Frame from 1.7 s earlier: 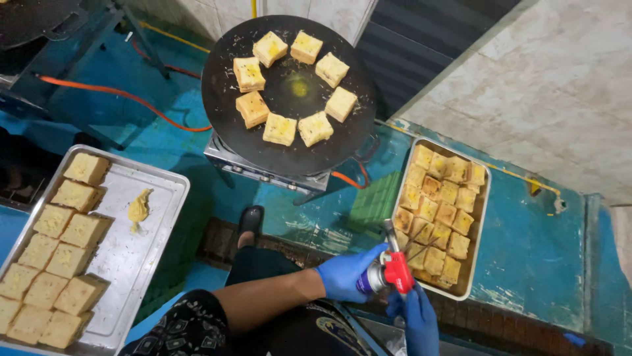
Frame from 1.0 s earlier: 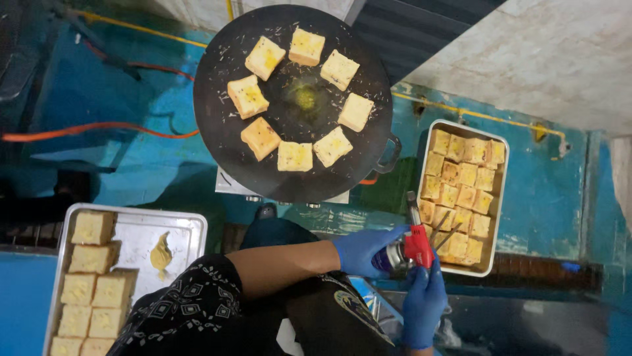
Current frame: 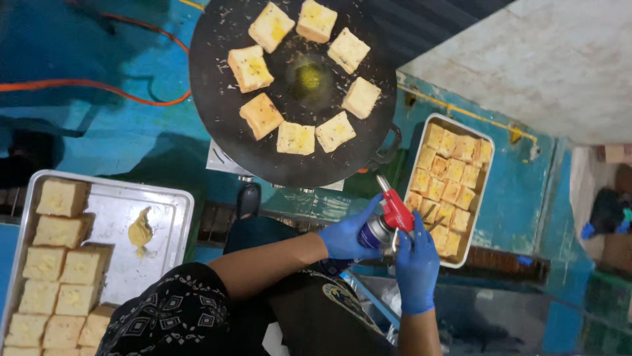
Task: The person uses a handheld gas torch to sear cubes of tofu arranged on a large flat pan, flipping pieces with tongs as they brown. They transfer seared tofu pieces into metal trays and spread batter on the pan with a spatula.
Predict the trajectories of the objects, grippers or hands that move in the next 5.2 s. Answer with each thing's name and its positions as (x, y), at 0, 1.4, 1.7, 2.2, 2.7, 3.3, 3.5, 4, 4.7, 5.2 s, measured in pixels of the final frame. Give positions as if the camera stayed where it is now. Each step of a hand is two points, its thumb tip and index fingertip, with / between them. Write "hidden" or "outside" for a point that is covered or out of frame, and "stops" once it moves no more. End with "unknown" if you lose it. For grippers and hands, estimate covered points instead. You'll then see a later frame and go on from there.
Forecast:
gas torch with red head and purple canister: (378, 229) (371, 207) (366, 194) (351, 182) (340, 203) (341, 205) (340, 218) (344, 210) (348, 210) (346, 218)
left hand: (380, 256)/(380, 191) (384, 219)/(362, 165) (349, 202)/(336, 162) (237, 206)/(232, 200) (222, 191)/(215, 187) (215, 194)/(216, 189) (219, 192)/(218, 188) (217, 194)/(218, 188) (215, 188)/(211, 185) (216, 190)/(212, 187)
right hand: (402, 234)/(416, 214) (356, 234)/(368, 209) (352, 223)/(370, 192) (341, 208)/(357, 172) (329, 233)/(350, 197) (325, 234)/(354, 201) (324, 245)/(353, 213) (325, 237)/(356, 206) (329, 235)/(361, 205) (328, 245)/(360, 213)

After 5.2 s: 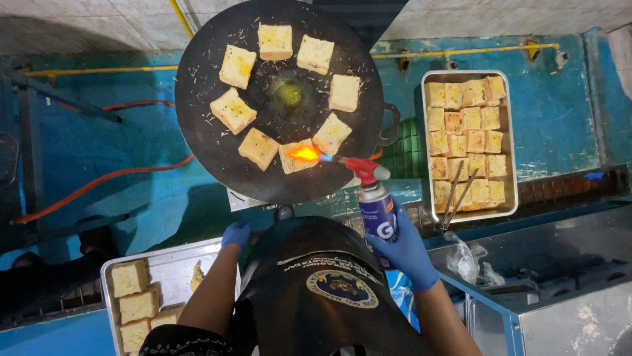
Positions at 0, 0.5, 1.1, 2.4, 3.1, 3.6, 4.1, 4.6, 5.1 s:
gas torch with red head and purple canister: (375, 206) (372, 208) (369, 202) (374, 183) (376, 183) (380, 187) (376, 203) (380, 191) (383, 194)
right hand: (368, 237)/(388, 196) (364, 240)/(385, 198) (360, 236)/(383, 195) (364, 212)/(386, 175) (365, 213)/(389, 179) (367, 216)/(392, 182) (367, 232)/(391, 193) (369, 220)/(391, 188) (372, 223)/(396, 189)

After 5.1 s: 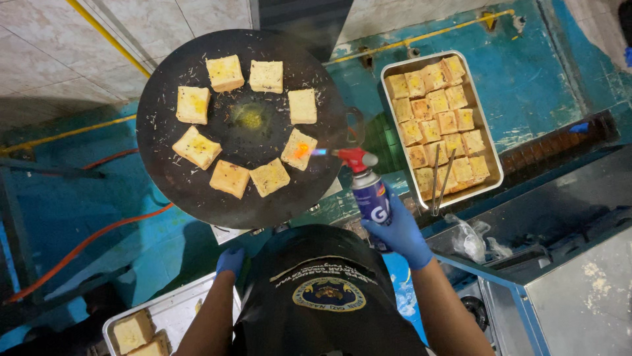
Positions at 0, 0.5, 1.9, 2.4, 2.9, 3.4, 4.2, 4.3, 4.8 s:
gas torch with red head and purple canister: (368, 192) (366, 203) (351, 133) (355, 119) (361, 118) (369, 130) (369, 134) (369, 137) (366, 128)
left hand: (247, 242)/(241, 244) (244, 245)/(237, 247) (260, 268)/(259, 270) (262, 265)/(260, 268) (263, 265)/(260, 269) (263, 264)/(261, 268) (260, 262)/(257, 267) (259, 262)/(256, 266) (255, 267)/(255, 272)
right hand: (364, 223)/(381, 184) (365, 236)/(380, 192) (366, 162)/(359, 118) (368, 149)/(361, 107) (374, 148)/(368, 106) (383, 159)/(374, 116) (382, 165)/(376, 122) (382, 167)/(377, 123) (374, 156)/(371, 118)

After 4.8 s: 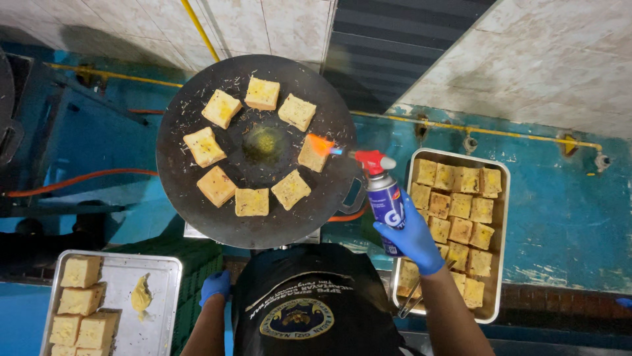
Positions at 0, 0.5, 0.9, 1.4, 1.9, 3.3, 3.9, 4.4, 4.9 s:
gas torch with red head and purple canister: (382, 195) (379, 201) (368, 159) (361, 138) (375, 144) (377, 142) (372, 127) (389, 139) (355, 116)
left hand: (229, 266)/(228, 269) (227, 262)/(223, 265) (224, 272)/(221, 274) (230, 286)/(229, 291) (231, 276)/(229, 280) (233, 276)/(228, 280) (230, 277)/(223, 281) (233, 274)/(222, 277) (227, 288)/(219, 294)
right hand: (377, 225)/(393, 188) (373, 231)/(389, 193) (363, 189)/(376, 155) (359, 168)/(369, 132) (373, 175)/(381, 139) (374, 172)/(382, 137) (368, 157)/(378, 124) (383, 168)/(394, 134) (355, 146)/(362, 110)

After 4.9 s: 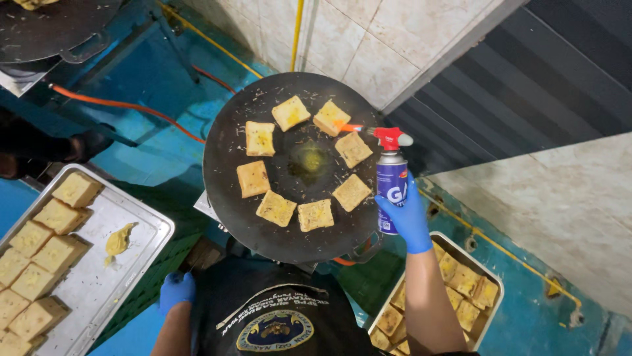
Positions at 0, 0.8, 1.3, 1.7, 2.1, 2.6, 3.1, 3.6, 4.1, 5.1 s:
gas torch with red head and purple canister: (391, 173) (388, 146) (399, 164) (386, 154) (392, 165) (381, 161) (391, 176) (371, 165) (348, 175) (358, 170)
left hand: (190, 268)/(179, 270) (189, 280)/(172, 280) (192, 277)/(175, 277) (190, 279)/(173, 278) (193, 278)/(175, 278) (192, 275)/(174, 275) (195, 274)/(175, 275) (189, 277)/(170, 277) (188, 256)/(171, 254) (163, 241)/(150, 238)
right hand: (379, 199)/(400, 171) (376, 171)/(396, 143) (384, 189)/(406, 162) (373, 180)/(394, 152) (379, 191)/(399, 162) (369, 189)/(389, 159) (378, 202)/(399, 171) (359, 192)/(383, 162) (336, 202)/(357, 172) (339, 193)/(367, 171)

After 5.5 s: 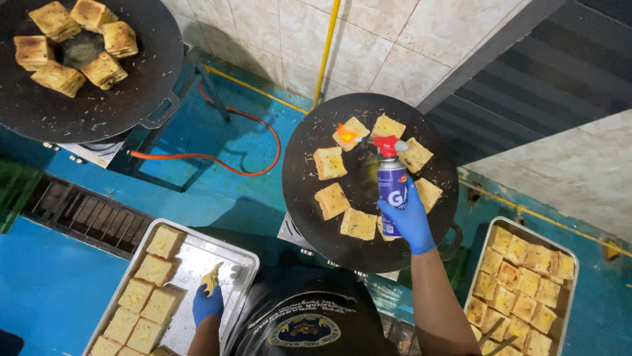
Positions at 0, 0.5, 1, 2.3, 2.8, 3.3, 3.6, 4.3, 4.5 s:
gas torch with red head and purple canister: (391, 178) (395, 159) (397, 160) (395, 190) (398, 182) (397, 208) (396, 196) (402, 216) (397, 204)
left hand: (220, 279)/(205, 279) (224, 281)/(208, 280) (225, 281)/(209, 281) (225, 280)/(208, 279) (225, 281)/(209, 279) (230, 278)/(215, 276) (232, 277)/(217, 274) (236, 272)/(221, 268) (237, 271)/(222, 266)
right hand: (381, 204)/(400, 175) (384, 186)/(403, 158) (386, 186)/(406, 158) (385, 214)/(401, 187) (386, 206)/(401, 183) (391, 236)/(406, 203) (387, 223)/(400, 193) (394, 245)/(410, 211) (389, 233)/(402, 201)

